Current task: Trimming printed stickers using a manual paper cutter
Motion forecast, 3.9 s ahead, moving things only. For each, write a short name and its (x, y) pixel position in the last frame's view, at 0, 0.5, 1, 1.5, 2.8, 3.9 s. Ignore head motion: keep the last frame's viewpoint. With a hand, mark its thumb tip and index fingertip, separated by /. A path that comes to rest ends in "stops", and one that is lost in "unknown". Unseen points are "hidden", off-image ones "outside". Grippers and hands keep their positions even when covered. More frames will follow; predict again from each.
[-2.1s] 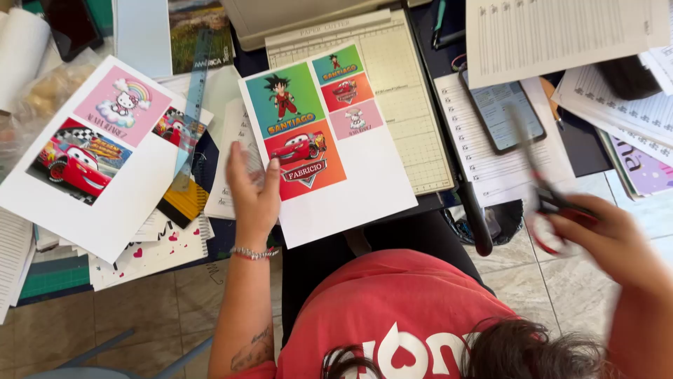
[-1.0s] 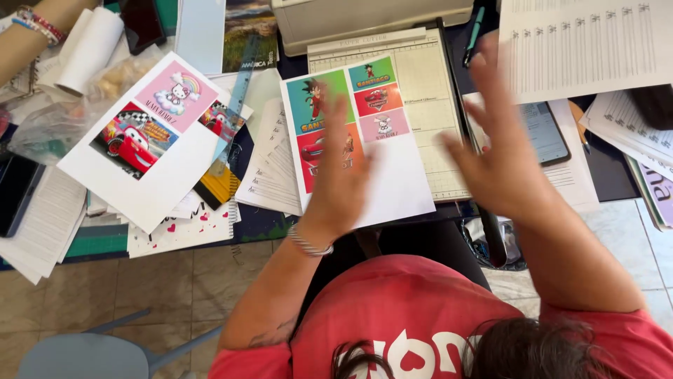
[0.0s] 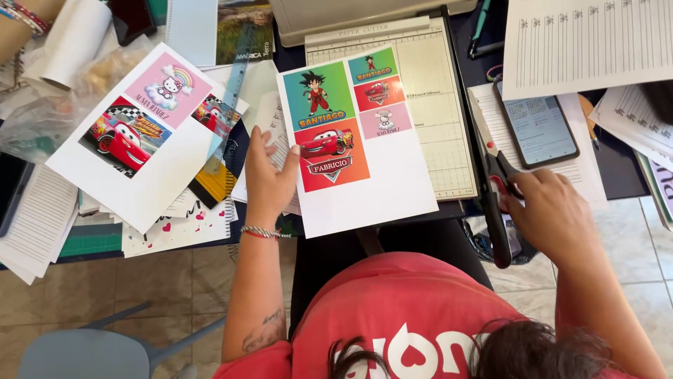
printed sticker sheet with Goku and Cars labels: (355, 141) (345, 152) (306, 132) (368, 107) (356, 136) (379, 124)
red and black scissors: (495, 161) (500, 160) (563, 134) (537, 113) (502, 156) (497, 135)
paper cutter blade arm with black handle: (477, 153) (477, 153) (477, 153) (477, 153) (477, 153) (537, 107)
left hand: (296, 147)/(257, 127) (293, 147)/(292, 141) (275, 173)/(282, 147) (346, 193)/(347, 170) (290, 179)/(275, 149) (408, 162)/(393, 113)
right hand: (504, 201)/(516, 189) (503, 190)/(523, 175) (575, 186)/(599, 142) (494, 165)/(501, 137) (501, 178)/(521, 164) (565, 183)/(587, 115)

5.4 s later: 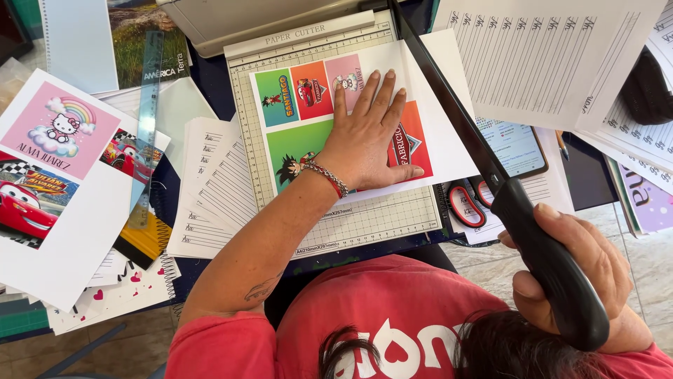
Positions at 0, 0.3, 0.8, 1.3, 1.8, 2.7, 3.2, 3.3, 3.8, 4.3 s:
paper cutter blade arm with black handle: (496, 179) (495, 179) (486, 180) (478, 182) (474, 183) (457, 183) (455, 184) (454, 184) (454, 184) (473, 182)
right hand: (524, 275)/(549, 214) (524, 273)/(550, 213) (512, 278)/(538, 224) (501, 281)/(530, 229) (495, 281)/(521, 236) (471, 275)/(491, 245) (467, 271)/(487, 248) (466, 270)/(487, 247) (464, 271)/(485, 248) (495, 266)/(518, 234)

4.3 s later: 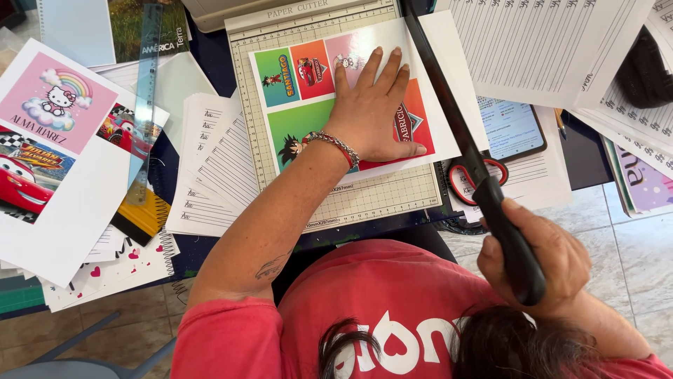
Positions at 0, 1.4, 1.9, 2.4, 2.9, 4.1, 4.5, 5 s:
paper cutter blade arm with black handle: (472, 158) (479, 157) (475, 159) (474, 158) (465, 161) (456, 164) (485, 149) (482, 151)
right hand: (492, 239)/(514, 208) (498, 233)/(526, 200) (494, 237)/(518, 207) (494, 237)/(518, 207) (479, 242)/(503, 215) (472, 243)/(490, 223) (513, 219)/(539, 185) (506, 223)/(530, 188)

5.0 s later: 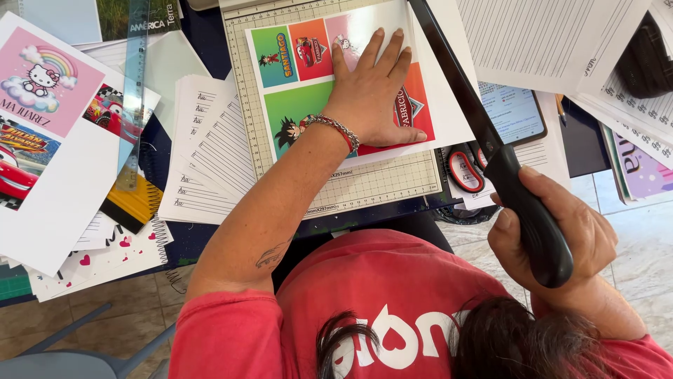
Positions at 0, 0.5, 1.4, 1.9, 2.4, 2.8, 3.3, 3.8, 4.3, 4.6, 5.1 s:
printed sticker sheet with Goku and Cars labels: (365, 82) (365, 81) (365, 83) (365, 82) (365, 82) (377, 70) (363, 83) (365, 82) (368, 81) stops
paper cutter blade arm with black handle: (486, 135) (481, 138) (456, 150) (495, 132) (488, 136) (503, 128) (508, 124) (536, 102) (534, 106) (509, 128) (491, 138)
left hand: (428, 140)/(407, 52) (429, 141)/(407, 51) (427, 141)/(409, 52) (428, 143)/(406, 48) (428, 142)/(405, 49) (441, 119)/(410, 44) (422, 78)/(413, 34) (413, 17)/outside (431, 107)/(433, 36) (435, 121)/(417, 42) (437, 120)/(411, 39)
right hand: (510, 208)/(534, 172) (501, 212)/(531, 183) (469, 230)/(492, 209) (522, 199)/(552, 161) (511, 206)/(539, 175) (529, 193)/(557, 155) (538, 185)/(563, 151) (573, 156)/(600, 114) (565, 162)/(597, 119) (535, 187)/(563, 147) (513, 211)/(539, 176)

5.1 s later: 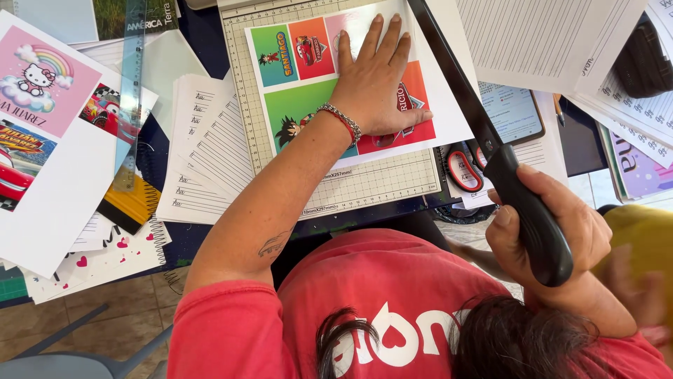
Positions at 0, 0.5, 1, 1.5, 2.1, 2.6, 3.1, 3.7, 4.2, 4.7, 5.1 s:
paper cutter blade arm with black handle: (486, 134) (482, 137) (480, 138) (479, 139) (479, 140) (479, 140) (471, 143) (458, 149) (455, 151) stops
left hand: (432, 117)/(406, 37) (431, 119)/(406, 37) (432, 119)/(406, 37) (432, 121)/(406, 37) (426, 128)/(406, 36) (426, 128)/(406, 36) (428, 132)/(406, 35) stops
right hand: (507, 206)/(533, 172) (504, 209)/(529, 177) (500, 209)/(528, 178) (498, 213)/(523, 182) (498, 213)/(524, 182) (499, 213)/(524, 183) (487, 221)/(511, 193) (483, 222)/(490, 207) (468, 224)/(484, 207) (466, 221)/(479, 207) (459, 224)/(476, 209)

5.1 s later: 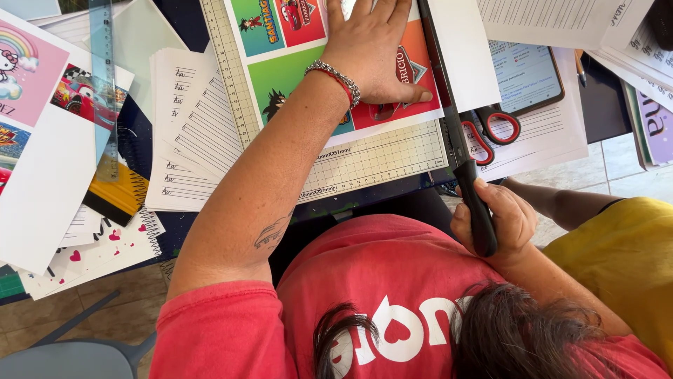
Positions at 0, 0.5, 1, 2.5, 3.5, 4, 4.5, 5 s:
printed sticker sheet with Goku and Cars labels: (362, 52) (362, 52) (351, 49) (321, 103) (341, 100) (350, 80) (352, 74) (351, 71)
paper cutter blade arm with black handle: (455, 123) (456, 124) (455, 120) (493, 97) (488, 100) (486, 108) (485, 110) (479, 111)
left hand: (433, 105)/outside (433, 104)/outside (435, 101)/outside (391, 71)/outside (403, 114)/(382, 8) (415, 102)/outside (416, 94)/outside (417, 91)/outside
right hand: (465, 203)/(483, 186) (463, 206)/(484, 187) (463, 207)/(483, 186) (519, 181)/(547, 147) (512, 192)/(536, 151) (508, 196)/(536, 163) (511, 195)/(534, 168) (501, 197)/(526, 174)

